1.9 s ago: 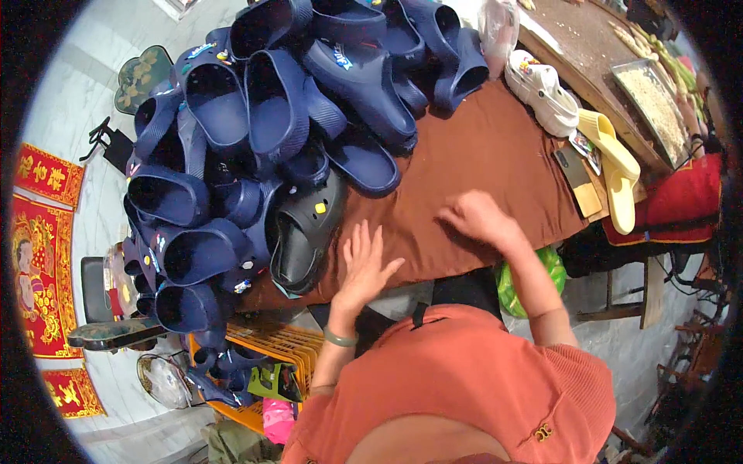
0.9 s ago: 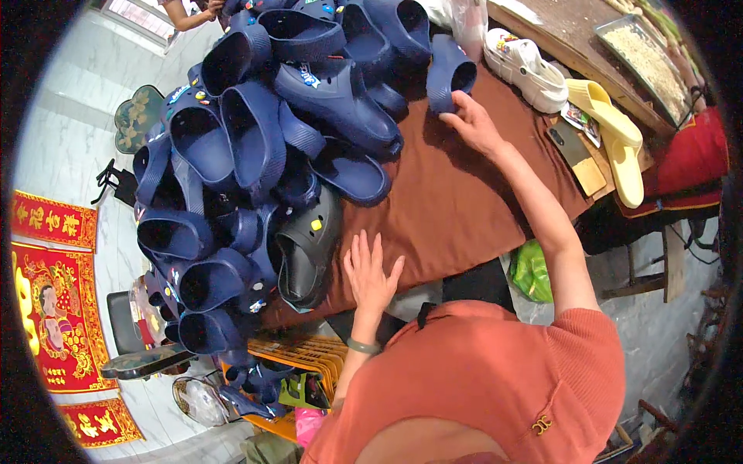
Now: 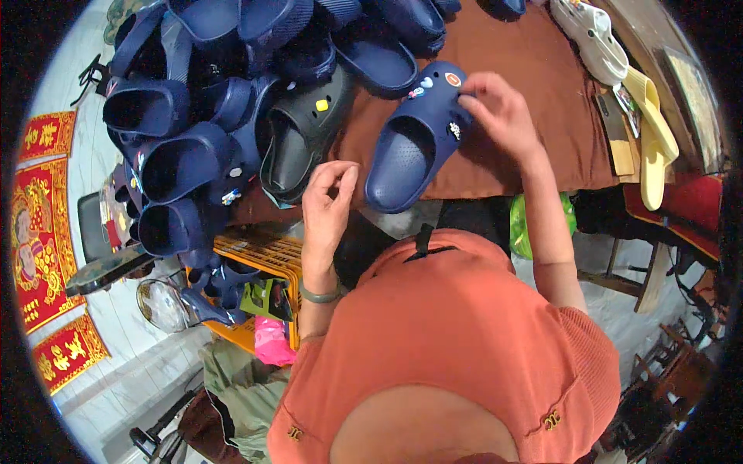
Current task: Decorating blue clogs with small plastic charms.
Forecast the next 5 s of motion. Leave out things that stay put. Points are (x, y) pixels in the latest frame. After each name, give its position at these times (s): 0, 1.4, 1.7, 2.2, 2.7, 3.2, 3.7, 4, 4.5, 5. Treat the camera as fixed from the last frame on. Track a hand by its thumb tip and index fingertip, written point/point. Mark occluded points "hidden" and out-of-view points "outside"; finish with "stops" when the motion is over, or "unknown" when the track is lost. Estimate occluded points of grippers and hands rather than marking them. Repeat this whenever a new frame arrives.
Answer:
navy clog with football charm: (418, 133) (395, 150) (387, 155) (390, 155) (402, 158) (400, 159) (401, 154) (400, 155) (399, 159) (406, 152)
orange football charm: (453, 80) hidden hidden hidden hidden (505, 90) stops
pale blue heart charm: (427, 82) (419, 108) (419, 107) (424, 110) (449, 113) (462, 98) (473, 86) hidden hidden hidden
blue and pink charm: (416, 92) (405, 115) (409, 112) (416, 115) (441, 113) (440, 116) (436, 114) (435, 115) hidden hidden
black and white lettering charm: (454, 131) (425, 164) (424, 164) (426, 170) (441, 172) (442, 171) (439, 170) stops
left hand: (349, 171)/(345, 160) (422, 147)/(427, 131) (424, 142)/(427, 127) (428, 149)/(431, 132) (445, 153)/(451, 136) (443, 151)/(448, 139) (445, 151)/(451, 138) (443, 154)/(451, 142) (442, 152)/(446, 141) (439, 138)/(445, 136)
right hand: (463, 104)/(465, 87) (440, 108)/(438, 95) (441, 101)/(439, 93) (482, 82)/(487, 81) (448, 133)/(432, 108) (436, 97)/(439, 97) (460, 88)/(460, 80) (452, 107)/(444, 84) (409, 107)/(418, 107) (488, 74)/(489, 68)

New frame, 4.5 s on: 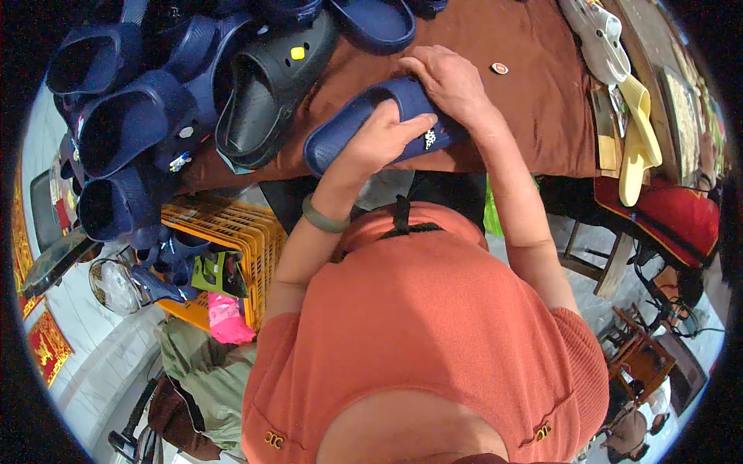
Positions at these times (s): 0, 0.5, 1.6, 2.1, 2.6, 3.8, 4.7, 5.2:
navy clog with football charm: (387, 121) (398, 113) (404, 94) (378, 106) (375, 105) (388, 104) stops
orange football charm: (499, 68) (499, 68) (499, 68) (499, 68) (500, 63) (455, 72) (447, 76) (449, 69)
black and white lettering charm: (430, 139) (431, 133) (434, 102) (531, 83) hidden (520, 71) stops
left hand: (435, 118)/(438, 107) (435, 103)/(439, 102) (426, 80)/(435, 84) (385, 99)/(389, 98) (387, 105)/(394, 101) (429, 101)/(435, 96) (425, 107)/(423, 113) (426, 103)/(429, 103)
right hand: (403, 65)/(410, 67) (489, 47)/(490, 40) (428, 101)/(434, 82) (520, 76)/(525, 69) (504, 70)/(508, 60) (469, 105)/(463, 72) (462, 111)/(458, 88) (460, 103)/(454, 70)

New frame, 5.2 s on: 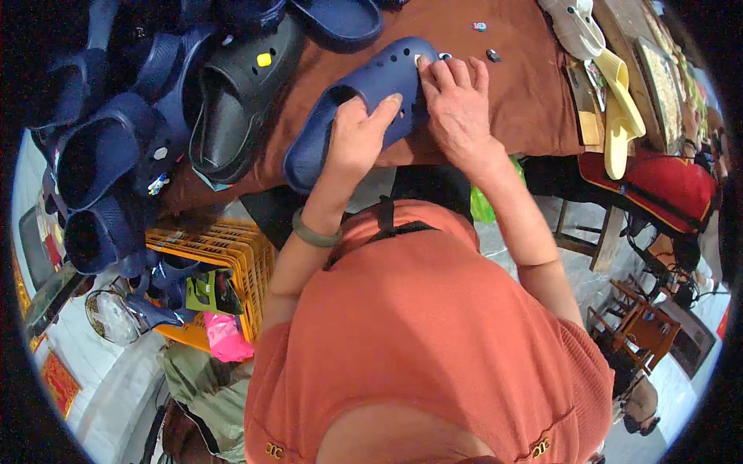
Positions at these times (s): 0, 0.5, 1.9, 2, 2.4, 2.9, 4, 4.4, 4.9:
black and white lettering charm: (493, 55) (492, 52) (387, 63) (388, 61) (384, 60) (387, 60) (387, 63) (398, 60) (397, 60)
left hand: (398, 97)/(402, 97) (393, 98)/(395, 94) (398, 108)/(401, 107) (397, 107)/(401, 103) (389, 103)/(391, 101) (397, 104)/(401, 102) (395, 101)/(399, 101) (388, 94)/(395, 90) (382, 83)/(400, 85)
right hand: (433, 93)/(424, 61) (493, 58)/(501, 46) (409, 79)/(395, 60) (403, 83)/(392, 62) (402, 76)/(391, 62) (406, 70)/(398, 59) (405, 75)/(395, 62) (483, 53)/(479, 49) (445, 72)/(451, 64)

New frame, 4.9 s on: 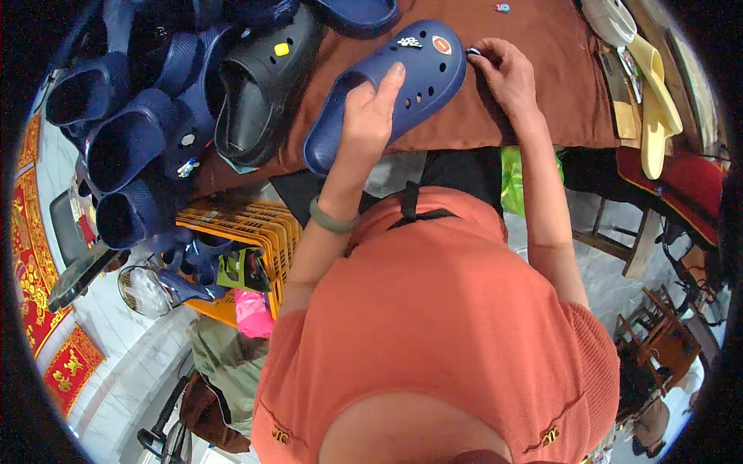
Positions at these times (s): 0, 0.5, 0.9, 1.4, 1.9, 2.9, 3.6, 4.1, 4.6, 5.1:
pale blue heart charm: (474, 52) (434, 89) stops
blue and pink charm: (503, 7) (503, 7) (503, 7) (503, 7) (503, 7) (498, 45) (419, 108) (411, 103) (411, 100) hidden
smartphone: (619, 95) (619, 95) (619, 95) (619, 95) (619, 95) (619, 95) (619, 95) (619, 95) (619, 95) (616, 75)
left hand: (398, 67)/(419, 69) (399, 71)/(418, 83) (412, 97)/(412, 87) (421, 114)/(409, 111) (419, 108)/(405, 114) (409, 90)/(405, 106) (406, 91)/(406, 114) (422, 107)/(417, 103) (416, 102)/(405, 97) (416, 106)/(400, 115)
right hand: (470, 56)/(477, 48) (440, 99)/(445, 87) (445, 114)/(438, 95) (448, 123)/(429, 95) (483, 39)/(482, 29) (497, 48)/(496, 39) (426, 111)/(440, 112) (427, 104)/(441, 107) (455, 94)/(459, 87) (601, 83)/(630, 95)

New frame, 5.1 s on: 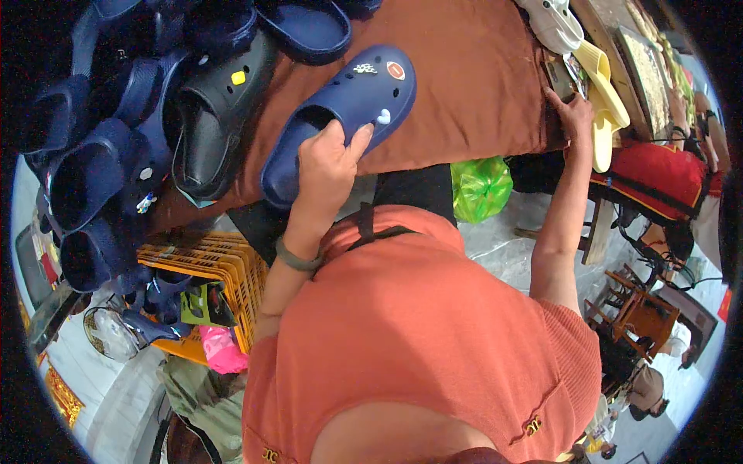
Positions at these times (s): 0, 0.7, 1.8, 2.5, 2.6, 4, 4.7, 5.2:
navy clog with football charm: (340, 116) (340, 117) (341, 118) (343, 112) (346, 123) (204, 199) (99, 167) hidden
orange football charm: (396, 71) (394, 70) (395, 69) (403, 61) (398, 71) (103, 174) hidden hidden
pale blue heart charm: (384, 116) (384, 116) (383, 117) (394, 106) (390, 116) (198, 210) (73, 128) hidden
blue and pink charm: hidden hidden (365, 127) hidden hidden (225, 237) (81, 193) hidden
black and white lettering charm: (366, 68) (364, 69) (363, 69) (374, 58) (371, 69) (109, 183) (31, 176) hidden
smartphone: (561, 81) (573, 95) (582, 96) (563, 85) (555, 88) hidden (564, 105) (564, 105)
left hand: (370, 130)/(354, 140) (374, 128)/(365, 124) (369, 130)/(358, 122) (377, 118)/(359, 120) (381, 124)/(364, 118) (211, 270)/(190, 234) (121, 270)/(107, 240) unknown
right hand: (546, 90)/(575, 97) (562, 88)/(567, 85) (596, 84)/(597, 84) (555, 93)/(566, 91) (546, 96)/(559, 95) (320, 18)/(309, 5) (407, 86)/(402, 80) (394, 94)/(389, 90)

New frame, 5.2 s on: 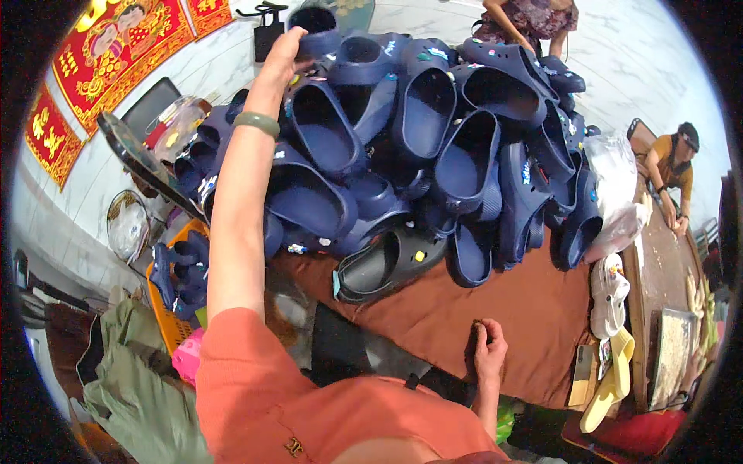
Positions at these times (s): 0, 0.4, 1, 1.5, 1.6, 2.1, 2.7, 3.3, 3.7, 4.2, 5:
navy clog with football charm: (313, 30) (322, 48) (314, 49) (307, 49) stops
navy clog with flower and bunny charms: (362, 60) (362, 60) (362, 60) (366, 54) (362, 49) (487, 95) (454, 320) (446, 326) (450, 330) (445, 327) (451, 323)
round yellow charm: hidden hidden hidden hidden hidden (587, 93) (516, 333) (508, 329) (510, 317) (511, 301) hidden
blue flower charm: hidden hidden hidden hidden hidden (550, 63) (499, 311) (488, 311) (488, 311) (490, 308) (538, 308)
left hand: (312, 31)/(314, 35) (310, 32)/(296, 42) (347, 32)/(313, 29) (371, 56)/(356, 50) (366, 49)/(350, 45) (431, 160)/(439, 142) (405, 348)/(418, 340) (482, 332)/(489, 327) (487, 332)/(492, 327) (481, 331)/(488, 317) (478, 345)/(483, 332)
right hand: (484, 327)/(483, 323) (480, 329)/(482, 324) (477, 332)/(479, 326) (476, 330)/(477, 324) (475, 329)/(477, 323) (501, 329)/(497, 318) (506, 343)/(527, 309) (503, 329)/(505, 316) (533, 319)/(523, 312) (489, 315)/(493, 299) (532, 312)/(534, 306)

